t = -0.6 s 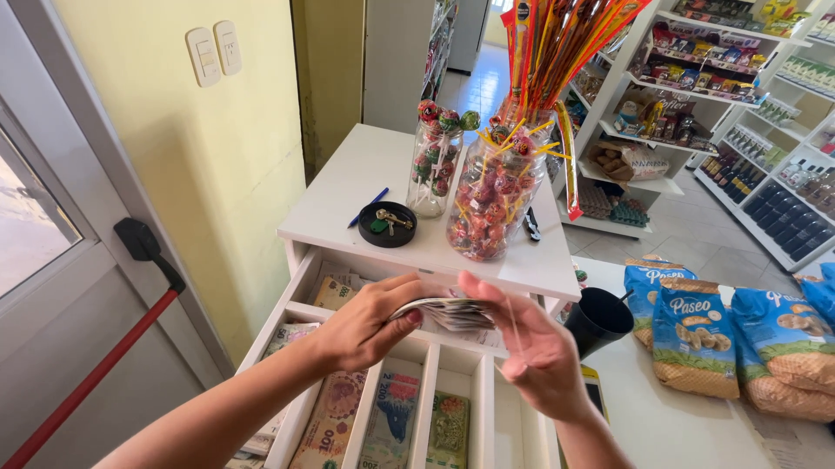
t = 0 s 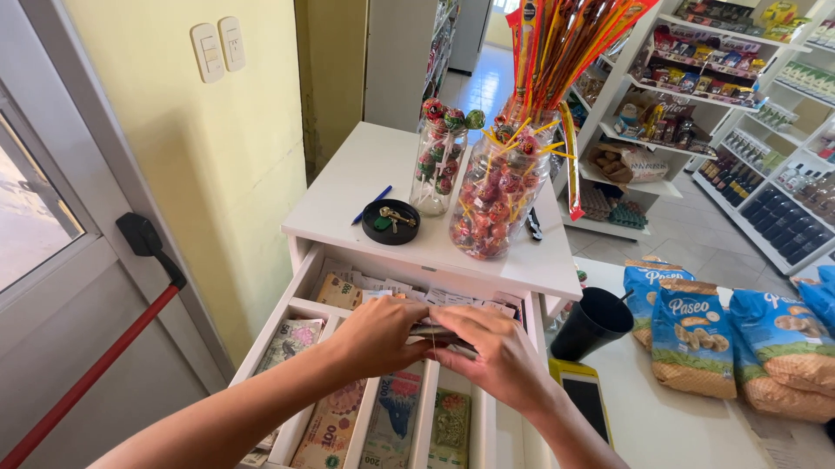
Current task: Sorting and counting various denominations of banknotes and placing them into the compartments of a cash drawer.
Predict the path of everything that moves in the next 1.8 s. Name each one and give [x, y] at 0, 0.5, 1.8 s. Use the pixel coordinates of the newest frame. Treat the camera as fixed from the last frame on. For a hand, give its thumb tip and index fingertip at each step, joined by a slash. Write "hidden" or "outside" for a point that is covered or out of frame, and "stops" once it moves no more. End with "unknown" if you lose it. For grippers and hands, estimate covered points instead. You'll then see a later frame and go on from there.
bundle of banknotes: [437, 334] [449, 323] [468, 313]
left hand: [442, 347]/[430, 333] [436, 339]/[459, 296] [445, 466]/[451, 452]
right hand: [432, 356]/[433, 314] [468, 324]/[458, 302] [563, 401]/[552, 375]

